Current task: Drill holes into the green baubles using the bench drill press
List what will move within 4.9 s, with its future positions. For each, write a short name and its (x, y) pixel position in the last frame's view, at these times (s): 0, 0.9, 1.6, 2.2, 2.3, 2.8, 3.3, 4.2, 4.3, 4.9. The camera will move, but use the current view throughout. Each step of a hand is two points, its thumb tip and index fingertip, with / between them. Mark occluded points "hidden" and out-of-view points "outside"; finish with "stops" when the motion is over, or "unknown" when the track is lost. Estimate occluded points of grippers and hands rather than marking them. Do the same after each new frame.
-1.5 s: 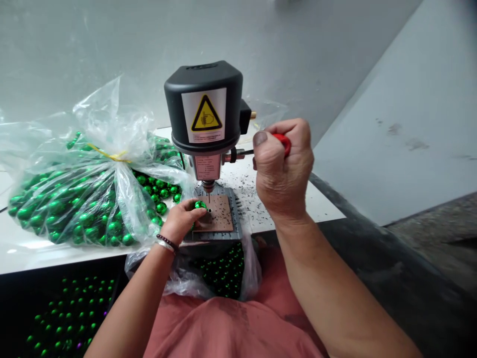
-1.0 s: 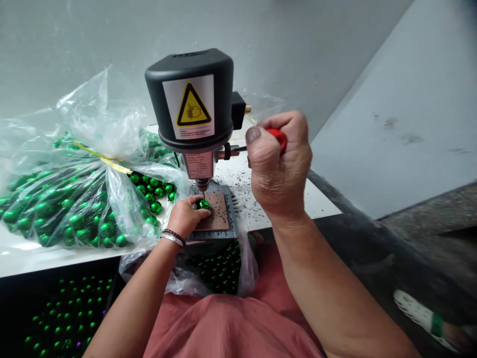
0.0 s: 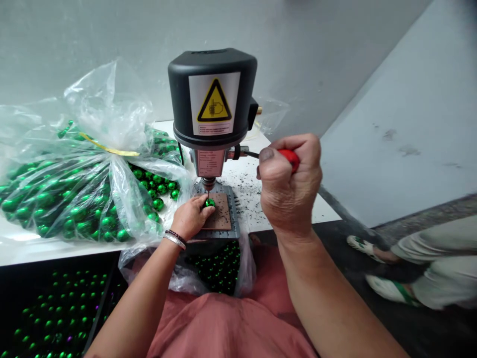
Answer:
drill press lever with red knob: (288, 159) (278, 183) (261, 199) (295, 131) (295, 132) (295, 135) (295, 139) (284, 81) stops
shiny green bauble: hidden hidden hidden hidden hidden (190, 223) (199, 209) (208, 203) (207, 202) (203, 201)
left hand: (212, 207)/(209, 196) (213, 207)/(208, 199) (212, 208)/(207, 200) (209, 246)/(208, 230) (197, 219)/(200, 218) (198, 225)/(197, 209) (203, 214)/(200, 202) (211, 207)/(209, 197) (210, 206)/(208, 196) (207, 204)/(206, 197)
right hand: (266, 152)/(270, 158) (258, 172)/(263, 180) (248, 192)/(254, 193) (275, 111)/(275, 133) (273, 114)/(274, 134) (270, 118)/(273, 136) (273, 121)/(276, 140) (266, 59)/(281, 89) (267, 58)/(281, 88) (264, 61)/(280, 90)

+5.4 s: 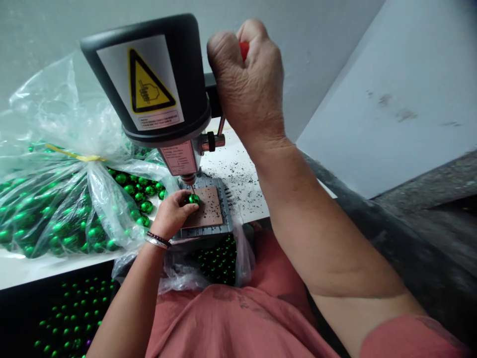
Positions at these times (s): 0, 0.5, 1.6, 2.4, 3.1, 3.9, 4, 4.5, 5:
drill press lever with red knob: (244, 51) (249, 61) (248, 186) (251, 75) (251, 85) (240, 51) (241, 51) (241, 51) (251, 165)
shiny green bauble: (193, 200) (197, 202) (196, 202) (201, 252) hidden hidden hidden hidden hidden
shiny green bauble: hidden hidden hidden hidden (149, 194) (186, 202) (188, 200) (197, 200) (196, 202)
left hand: (198, 205)/(196, 196) (202, 207)/(199, 194) (201, 208)/(199, 196) (154, 193)/(156, 188) (158, 196)/(151, 190) (192, 202)/(189, 200) (193, 202)/(191, 198) (201, 205)/(195, 194) (202, 205)/(194, 194)
right hand: (214, 27)/(241, 62) (220, 38)/(245, 71) (229, 183)/(231, 181) (219, 66)/(230, 88) (217, 68)/(231, 90) (213, 45)/(236, 65) (211, 40)/(236, 62) (210, 35)/(237, 63) (233, 153)/(241, 164)

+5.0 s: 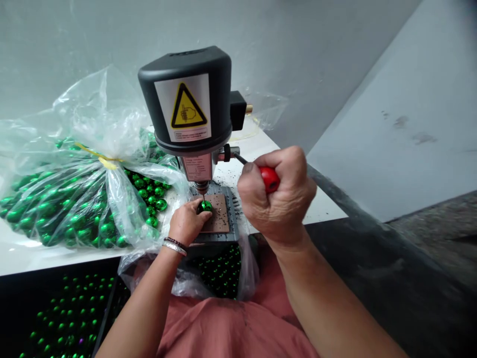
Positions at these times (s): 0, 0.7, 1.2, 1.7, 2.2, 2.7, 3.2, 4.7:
drill press lever with red knob: (268, 179) (261, 197) (275, 125) (277, 109) (277, 109) (278, 109) (271, 168) (266, 152)
shiny green bauble: (206, 208) (206, 208) (202, 210) (213, 309) hidden hidden hidden hidden
shiny green bauble: hidden hidden hidden (183, 229) (194, 209) (205, 207) (206, 208) (202, 201)
left hand: (210, 212)/(203, 200) (209, 213)/(203, 201) (205, 213)/(202, 210) (177, 201)/(191, 214) (200, 212)/(198, 203) (207, 211)/(204, 200) (209, 212)/(202, 200) (140, 183)/(153, 141)
right hand: (252, 166)/(259, 177) (245, 189)/(248, 187) (252, 121)/(257, 136) (250, 91)/(257, 113) (250, 97)/(265, 117) (250, 94)/(269, 116) (251, 157)/(259, 165) (249, 146)/(252, 153)

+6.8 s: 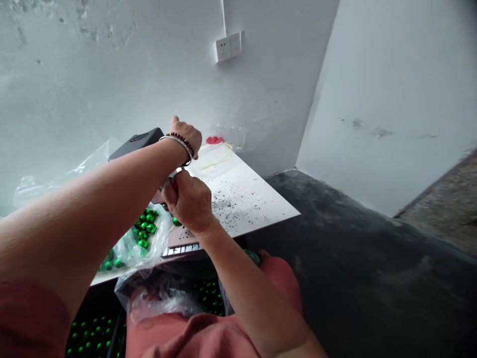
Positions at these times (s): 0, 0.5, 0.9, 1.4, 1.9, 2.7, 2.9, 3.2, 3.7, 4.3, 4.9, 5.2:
drill press lever with red knob: (174, 185) (178, 185) (184, 187) (186, 187) (183, 182) (182, 176) (182, 170) (177, 165) (178, 158) (180, 150) stops
shiny green bauble: (177, 221) (177, 221) (181, 221) (185, 227) (187, 226) (186, 226) (186, 227) (186, 227) (179, 235) (160, 268) (150, 285) (152, 288)
left hand: (201, 154)/(195, 144) (167, 234)/(169, 231) (184, 221)/(183, 217) (187, 227)/(183, 221) (187, 228)/(183, 222) (187, 227)/(184, 221) (187, 229)/(184, 221) (186, 229)/(183, 221) (179, 237)/(177, 227) (155, 277)/(159, 257) (136, 291)/(148, 272) (135, 286)/(151, 272)
right hand: (166, 182)/(175, 185) (168, 183)/(176, 185) (171, 184)/(177, 184) (172, 183)/(178, 185) (171, 179)/(176, 183) (168, 173)/(176, 178) (167, 167)/(176, 174) (165, 149)/(175, 159) (167, 141)/(178, 153) (207, 288)/(214, 296) (223, 310)/(233, 324) (224, 312)/(233, 325)

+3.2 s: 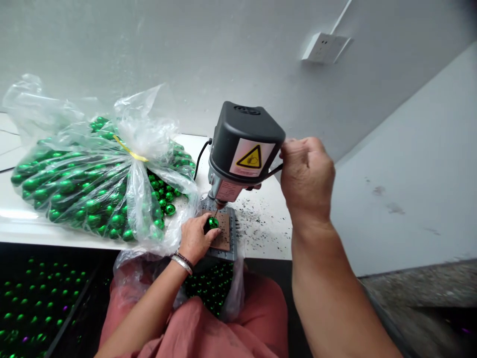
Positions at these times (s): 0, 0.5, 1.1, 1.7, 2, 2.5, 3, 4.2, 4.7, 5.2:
drill press lever with red knob: (282, 166) (286, 157) (291, 146) stops
shiny green bauble: (212, 224) (208, 232) (191, 273) (175, 294) (178, 298) (185, 307) (185, 304) hidden hidden hidden
left hand: (217, 228)/(211, 216) (212, 238)/(210, 224) (194, 288)/(193, 257) (170, 299)/(178, 271) (168, 291)/(181, 272) (179, 314)/(187, 283) (176, 300)/(188, 280) (185, 293)/(188, 279) (182, 311)/(185, 298) (163, 243)/(156, 222)
right hand: (289, 138)/(286, 157) (288, 127)/(287, 150) (228, 304)/(229, 313) (226, 323)/(229, 336) (225, 324)/(228, 338) (225, 323)/(229, 338) (226, 322)/(229, 337) (224, 320)/(225, 334) (204, 297)/(202, 305) (178, 288)/(173, 295)

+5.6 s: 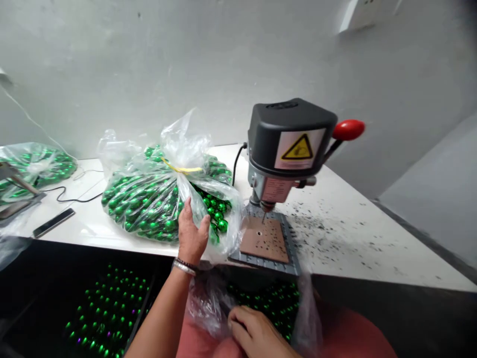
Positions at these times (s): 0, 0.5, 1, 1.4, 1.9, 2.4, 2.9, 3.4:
clear bag of green baubles with yellow tie: (170, 194) (169, 197) (174, 198) (180, 200) (181, 196) (176, 191) (172, 195) (170, 189)
right hand: (234, 320)/(230, 331) (192, 181)/(200, 172) (197, 180)/(202, 178) (187, 187)/(202, 179) (188, 189)/(200, 180) (185, 185)/(191, 172) (149, 149)/(165, 133) (176, 154)/(174, 159)

